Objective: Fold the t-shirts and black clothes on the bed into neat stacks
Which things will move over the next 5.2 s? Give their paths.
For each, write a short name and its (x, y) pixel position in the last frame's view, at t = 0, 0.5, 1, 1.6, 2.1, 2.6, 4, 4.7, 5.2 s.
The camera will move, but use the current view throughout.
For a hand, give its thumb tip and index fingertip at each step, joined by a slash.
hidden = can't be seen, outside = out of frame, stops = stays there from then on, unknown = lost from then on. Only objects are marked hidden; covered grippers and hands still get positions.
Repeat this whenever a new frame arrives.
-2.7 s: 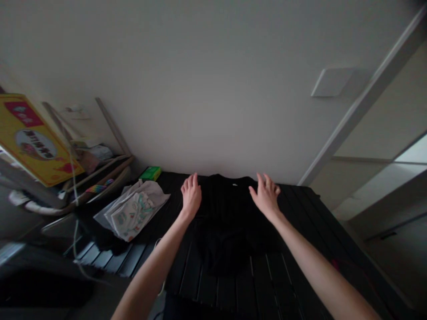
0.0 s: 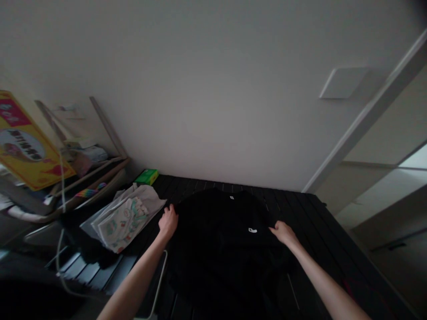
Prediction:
black t-shirt: (227, 247) (232, 239) (233, 251) (233, 251) (233, 266) (246, 266) (242, 257) (256, 260) (253, 248)
left hand: (176, 214)/(175, 209) (177, 189)/(176, 186) (213, 222)/(213, 210) (213, 254)/(213, 236) outside/(212, 319) outside (188, 219)/(187, 209) (254, 235)/(256, 219) (240, 292)/(243, 265)
right hand: (272, 227)/(276, 231) (287, 190)/(291, 191) (249, 222)/(255, 211) (252, 245)/(256, 230) outside unknown

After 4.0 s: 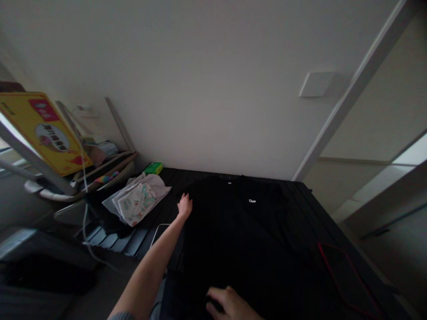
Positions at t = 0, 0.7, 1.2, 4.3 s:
black t-shirt: (237, 236) (249, 238) (247, 229) hidden
left hand: (190, 200)/(189, 193) (244, 209)/(247, 198) (232, 251)/(235, 233) unknown
right hand: (208, 310)/(200, 310) (240, 278)/(241, 273) (243, 225)/(241, 221) unknown

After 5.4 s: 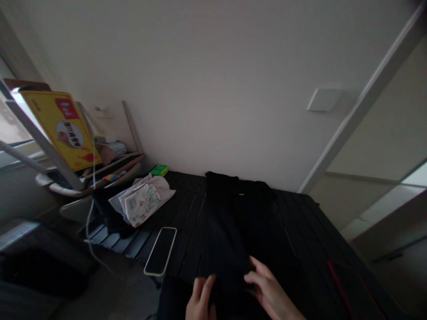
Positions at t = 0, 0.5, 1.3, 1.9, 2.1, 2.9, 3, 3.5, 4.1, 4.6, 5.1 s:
black t-shirt: (242, 240) (242, 236) (231, 227) (226, 228) (226, 231) (224, 250) (224, 250) (226, 259) (229, 238) (227, 237) (246, 235)
left hand: (203, 305)/(214, 277) (227, 253)/(229, 237) (225, 263)/(229, 239) (226, 263)/(229, 239) (226, 262)/(229, 239) (193, 305)/(211, 275) (189, 298)/(212, 279) (205, 317)/outside (205, 200)/(204, 196) (211, 226)/(208, 216) (235, 229)/(239, 217)
right hand: (243, 279)/(237, 263) (264, 227)/(267, 221) (256, 188)/(258, 180) (226, 208)/(229, 197) (237, 231)/(237, 224) outside/(237, 278) outside/(237, 285) outside/(247, 314) (243, 202)/(248, 196) (236, 227)/(243, 216) (265, 230)/(255, 215)

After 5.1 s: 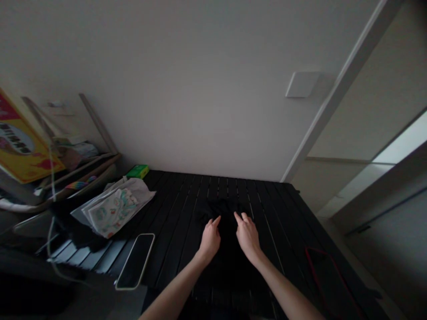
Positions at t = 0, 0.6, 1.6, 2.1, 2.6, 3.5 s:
black t-shirt: (225, 236) (268, 202) stops
white patterned baby t-shirt: (112, 211) (112, 211) (108, 207) (170, 217) (197, 245) (202, 240)
left hand: (215, 230)/(219, 216) (236, 215)/(239, 203) (121, 210)/(125, 201) (164, 211)/(171, 204) (193, 217)/(205, 203) (181, 186)/(183, 178)
right hand: (244, 227)/(235, 213) (266, 207)/(272, 200) (259, 227)/(259, 216) (236, 229)/(236, 217) (203, 219)/(205, 222) unknown

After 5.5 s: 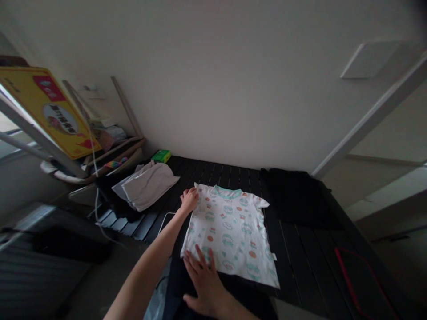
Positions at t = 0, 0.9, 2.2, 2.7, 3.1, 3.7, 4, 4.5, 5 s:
white patterned baby t-shirt: (228, 233) (240, 237) (230, 233) (227, 229) (227, 247) (229, 226) (257, 219) (301, 198) (301, 198)
left hand: (197, 195)/(199, 190) (235, 215)/(234, 203) (231, 211)/(231, 203) (222, 259)/(229, 235) (207, 279)/(225, 279) (221, 233)/(224, 220) (252, 233)/(261, 215) (248, 261)/(257, 244) (220, 270)/(228, 259)
right hand: (185, 298)/(183, 257) (252, 216)/(260, 206) (248, 239)/(248, 240) (243, 281)/(234, 247) (256, 291)/(238, 286) (239, 242)/(234, 227) (276, 232)/(263, 214) (278, 226)/(279, 212) (257, 236)/(260, 224)

